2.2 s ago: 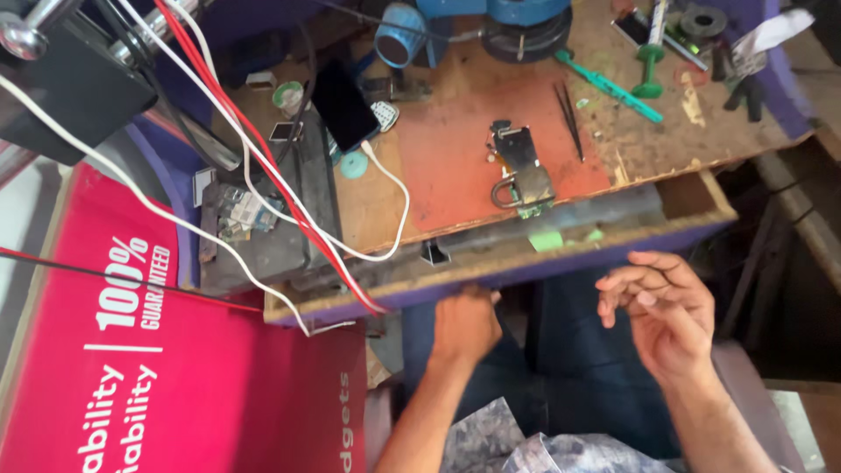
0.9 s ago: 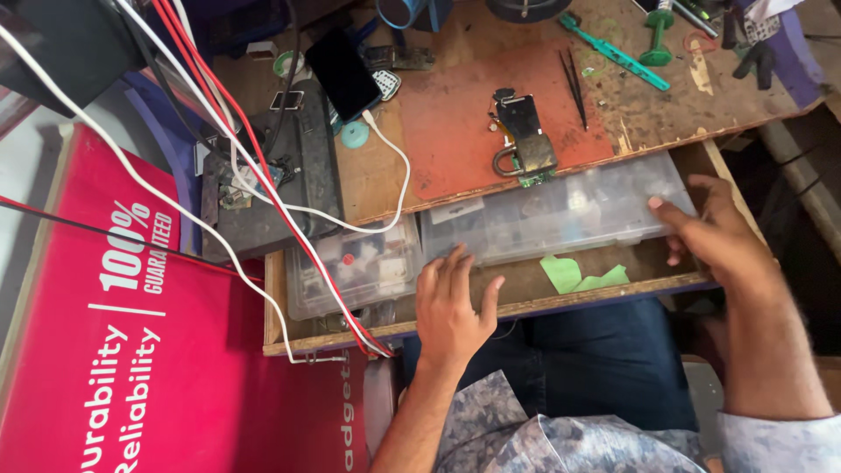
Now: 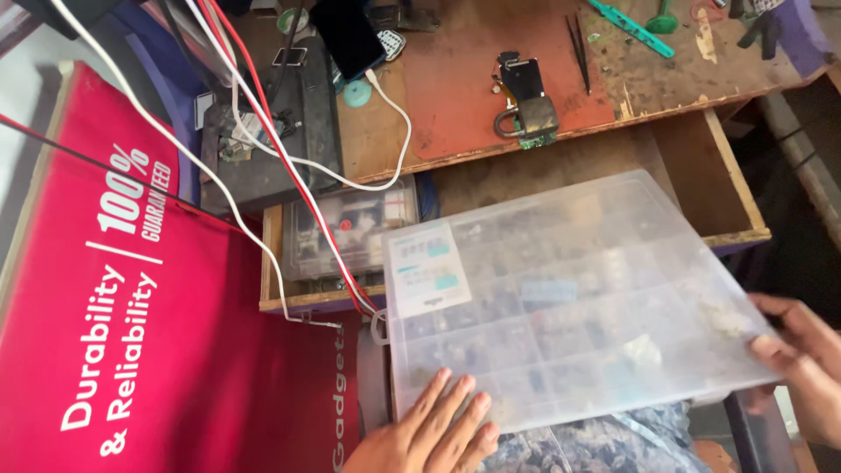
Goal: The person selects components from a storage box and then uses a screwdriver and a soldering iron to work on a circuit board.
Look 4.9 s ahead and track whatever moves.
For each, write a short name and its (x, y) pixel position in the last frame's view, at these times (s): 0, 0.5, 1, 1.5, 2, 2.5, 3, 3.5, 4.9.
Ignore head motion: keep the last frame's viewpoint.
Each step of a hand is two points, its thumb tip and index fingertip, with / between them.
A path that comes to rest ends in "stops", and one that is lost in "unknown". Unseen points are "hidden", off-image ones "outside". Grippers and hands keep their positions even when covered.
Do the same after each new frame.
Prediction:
large clear plastic compartment box: (565, 302) (556, 312) (573, 323) (539, 304) stops
left hand: (481, 444)/(491, 415) (456, 461)/(480, 433) outside/(487, 465) (365, 48)/outside (388, 156)/(350, 117) (499, 314)/(491, 284) (523, 357)/(508, 313) (517, 347)/(504, 312) (517, 348)/(502, 312)
right hand: (750, 333)/(768, 299) (676, 440)/(681, 386) (734, 312)/(698, 304) (678, 324)/(666, 314) (688, 318)/(675, 327) (689, 366)/(696, 350) (658, 405)/(670, 383) (614, 398)/(620, 354) (672, 432)/(648, 397)

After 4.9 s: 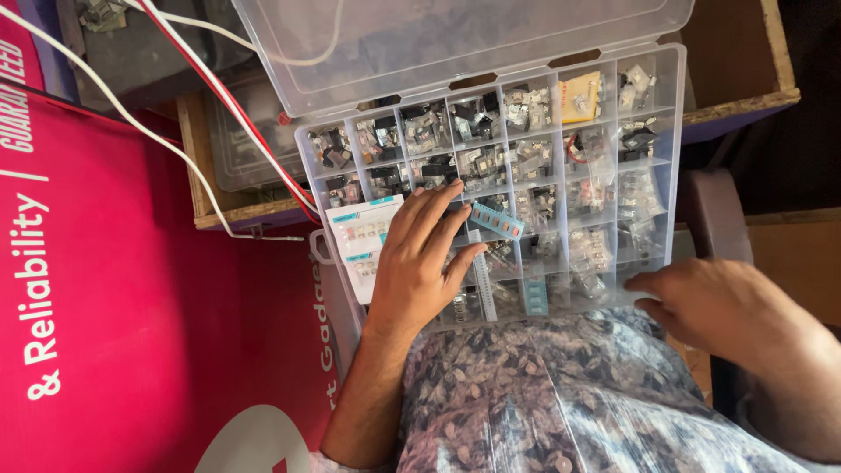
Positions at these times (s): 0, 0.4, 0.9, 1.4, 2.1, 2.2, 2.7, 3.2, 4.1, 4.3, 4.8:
large clear plastic compartment box: (499, 192) (496, 194) (496, 196) (495, 195) (496, 199) (495, 199) (489, 199) (485, 206) (488, 209) (490, 210) (495, 207)
left hand: (485, 249)/(466, 212) (484, 250)/(465, 213) (483, 249)/(466, 213) (484, 250)/(465, 214) (481, 250)/(464, 214) (482, 250)/(463, 214) (481, 250)/(462, 215) (476, 249)/(457, 218) (479, 246)/(460, 216) (457, 239)/(446, 213) (360, 200)/(358, 177)
right hand: (648, 314)/(624, 284) (653, 286)/(635, 285) (659, 283)/(649, 268) (634, 251)/(615, 256) (633, 295)/(636, 289) (636, 301)/(642, 290) (634, 309)/(629, 292) (645, 134)/(661, 112) (624, 100)/(640, 85) (625, 96)/(640, 83) (639, 94)/(639, 85)

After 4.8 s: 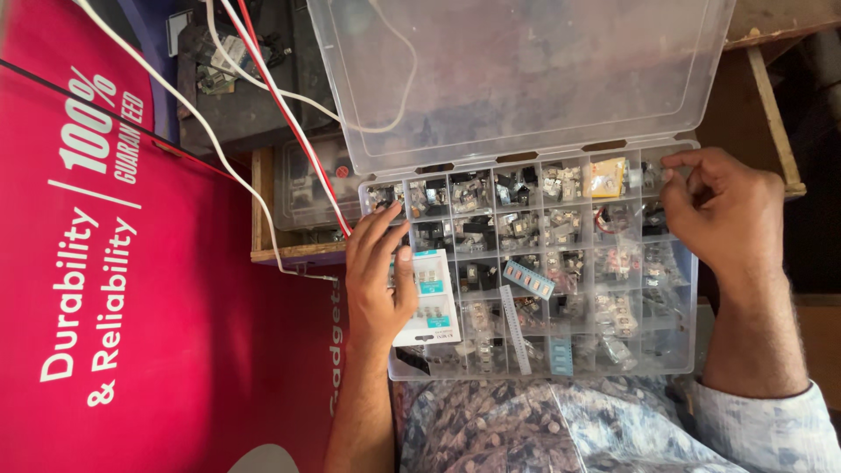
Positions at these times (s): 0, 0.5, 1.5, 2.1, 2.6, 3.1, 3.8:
tiny metal connector: hidden hidden hidden hidden hidden (585, 187) (616, 274)
right hand: (672, 179)/(672, 171) (670, 182)/(673, 176) (607, 212)/(582, 189) (614, 215)/(580, 183) (593, 184)/(596, 190) (599, 186)/(594, 186) (645, 277)/(641, 254)

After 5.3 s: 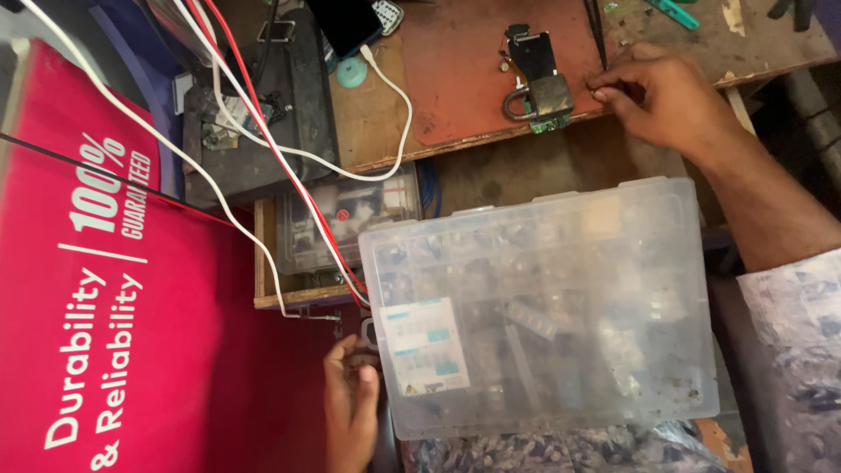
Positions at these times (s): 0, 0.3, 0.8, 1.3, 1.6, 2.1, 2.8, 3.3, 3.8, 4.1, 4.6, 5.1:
wooden drawer with purple front: (526, 173) (526, 173) (526, 173) (526, 173) (526, 173) (526, 173) (526, 173) (529, 242) (515, 173) (509, 160) stops
large clear plastic compartment box: (541, 313) (549, 306) (579, 249) (624, 261) (605, 253) (602, 240) (571, 173) (565, 174) hidden hidden hidden hidden
left hand: (370, 365)/(356, 340) (432, 414)/(369, 348) (430, 340)/(420, 306) (502, 399)/(461, 325) (488, 364)/(459, 318) (481, 323)/(451, 280) (479, 218)/(460, 188) (434, 289)/(410, 312) (415, 203)/(420, 202) (411, 178)/(419, 174) (738, 359)/(702, 336) (620, 213)/(587, 206)
right hand: (601, 97)/(591, 78) (794, 159)/(809, 146) (729, 297)/(749, 231) (816, 291)/(788, 255) (794, 299)/(764, 278) (723, 309)/(745, 247) (655, 208)/(691, 159) (613, 273)/(647, 284) (582, 164)/(593, 174) (581, 137)/(589, 148) (628, 80)/(633, 107) (633, 79)/(629, 69)

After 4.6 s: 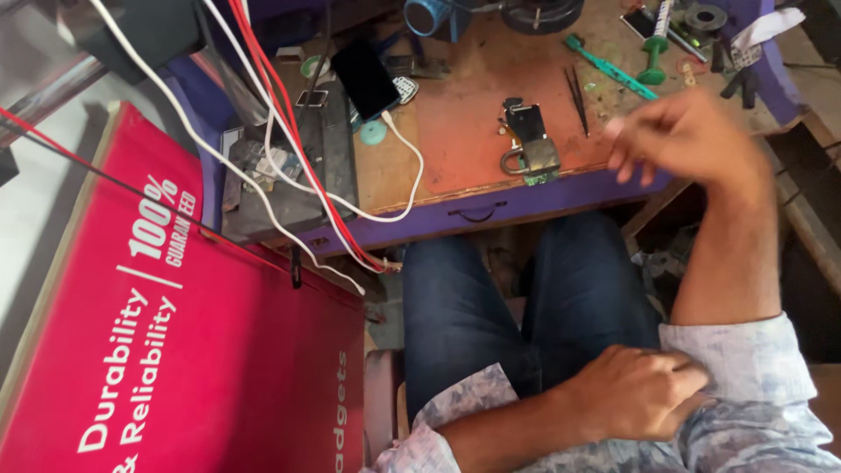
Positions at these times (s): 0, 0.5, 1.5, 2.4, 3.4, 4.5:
black tweezers: (577, 99) (577, 99) (519, 111) (541, 132) (543, 141) (541, 144)
flux syringe with green plunger: (657, 39) (657, 39) (657, 39) (657, 39) (657, 39) (731, 17)
left hand: (712, 412)/(681, 388) (598, 265)/(568, 256) (528, 95)/(534, 91) (545, 122)/(542, 109) (557, 129)/(552, 117) (546, 134)/(542, 124)
right hand: (608, 145)/(615, 168) (614, 143)/(611, 134) (578, 147)/(568, 132) (580, 151)/(577, 138) (594, 143)/(577, 136) (693, 17)/outside

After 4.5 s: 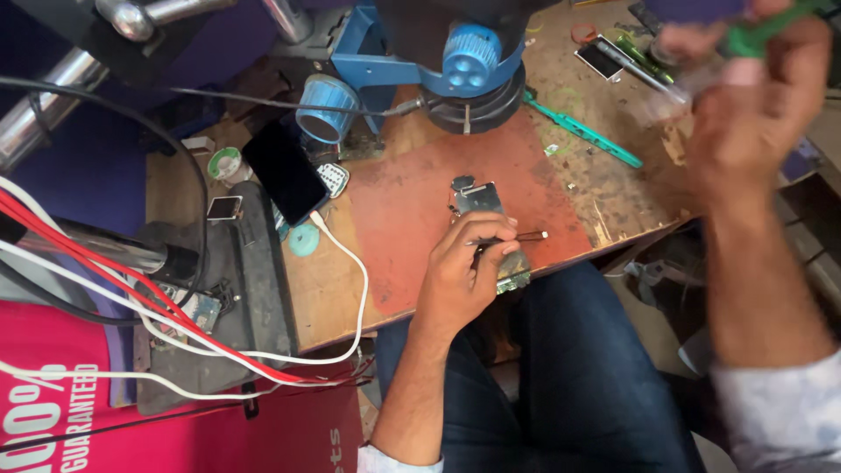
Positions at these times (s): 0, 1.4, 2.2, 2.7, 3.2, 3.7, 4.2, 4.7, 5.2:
flux syringe with green plunger: (736, 53) (618, 199) (615, 199) (606, 204) (598, 210) (632, 176) (602, 96) (621, 125) (621, 125)
tiny metal connector: (544, 235) (537, 232) (539, 232) (538, 232) (538, 233) (537, 232) (543, 242) (549, 255) (549, 255)
right hand: (696, 84)/(718, 40) (689, 155)/(611, 215) (686, 156)/(611, 216) (679, 162)/(605, 218) (672, 169)/(601, 226) (752, 133)/(640, 182) (661, 147)/(631, 134) outside outside

